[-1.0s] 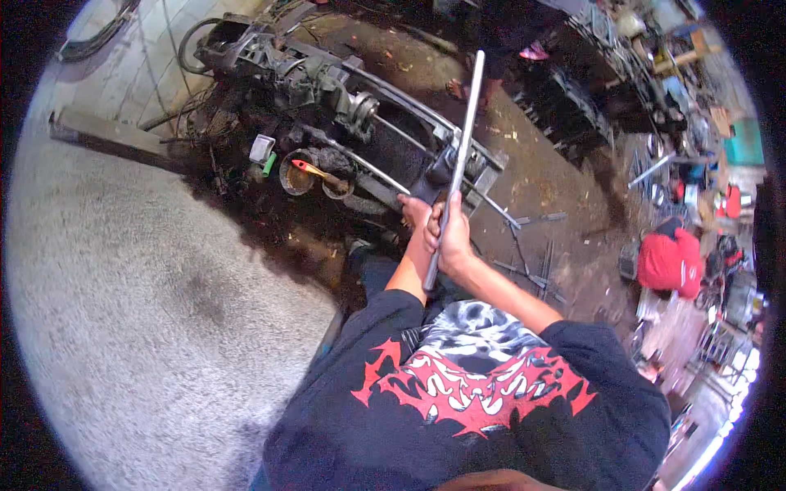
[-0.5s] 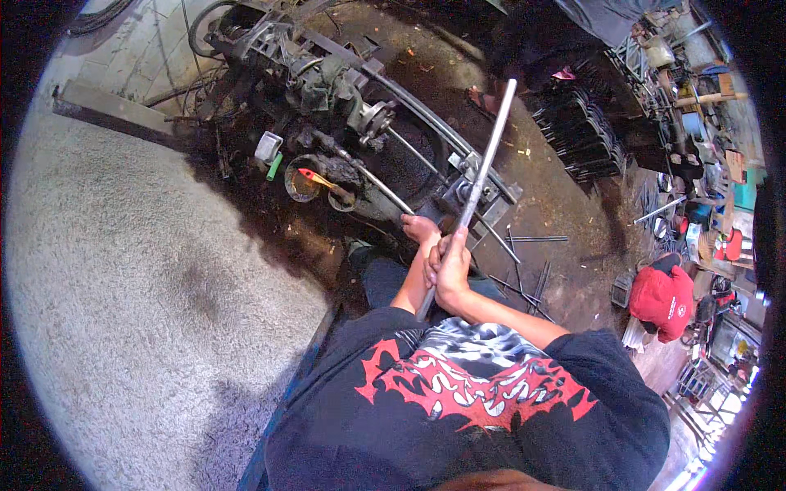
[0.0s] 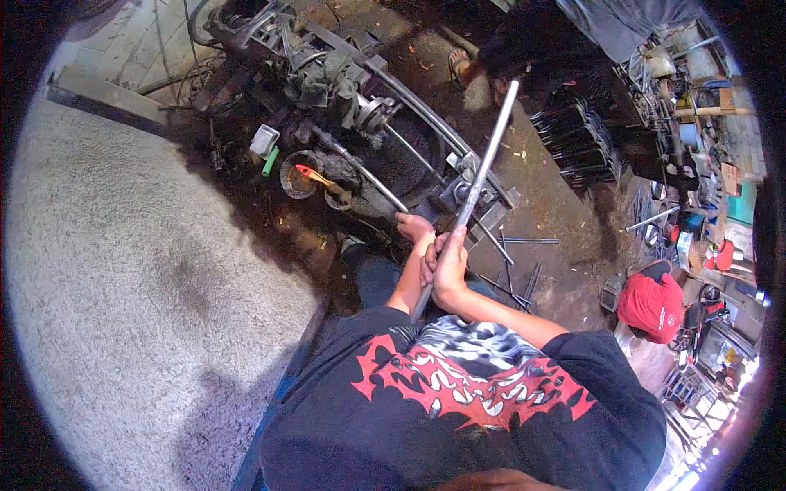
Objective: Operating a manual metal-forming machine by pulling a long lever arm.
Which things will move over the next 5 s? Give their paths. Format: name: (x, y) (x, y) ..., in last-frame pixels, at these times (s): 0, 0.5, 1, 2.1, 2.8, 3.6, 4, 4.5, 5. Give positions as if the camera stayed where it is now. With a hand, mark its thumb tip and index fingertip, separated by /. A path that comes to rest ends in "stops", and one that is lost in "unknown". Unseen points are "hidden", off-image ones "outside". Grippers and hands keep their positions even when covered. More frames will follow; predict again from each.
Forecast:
paintbrush with red and yellow handle: (318, 178) (318, 178) (318, 178) (318, 178) (318, 178) (331, 170) (310, 186) (308, 191) (322, 196)
left hand: (397, 214)/(411, 223) (394, 210)/(408, 218) (396, 207)/(409, 211) (397, 203)/(411, 210) (322, 90)/(326, 91) (265, 195)/(253, 176) (287, 171)/(285, 154) (284, 167)/(287, 157) (282, 162)/(286, 152)
right hand: (464, 227)/(438, 249) (466, 220)/(438, 243) (468, 218)/(438, 240) (462, 208)/(435, 235) (468, 218)/(469, 231) (332, 175)/(340, 166) (312, 185)/(318, 181) (312, 194)/(318, 190) (323, 198)/(330, 193)

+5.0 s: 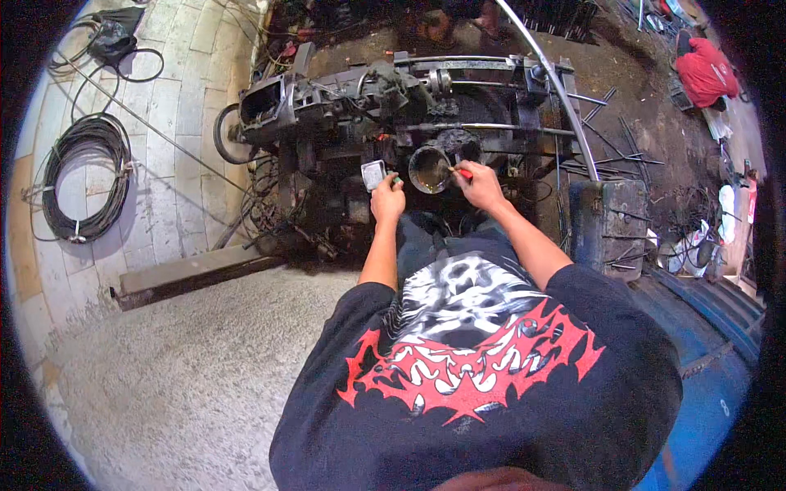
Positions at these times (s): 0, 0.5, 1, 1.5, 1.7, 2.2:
paintbrush with red and yellow handle: (458, 171) (468, 155) (477, 88) (471, 88) (482, 86) (519, 92)
right hand: (457, 175)/(459, 168) (476, 149)/(474, 150) (473, 88)/(475, 87) (469, 86)/(470, 85) (477, 88)/(479, 87) (511, 97)/(515, 91)

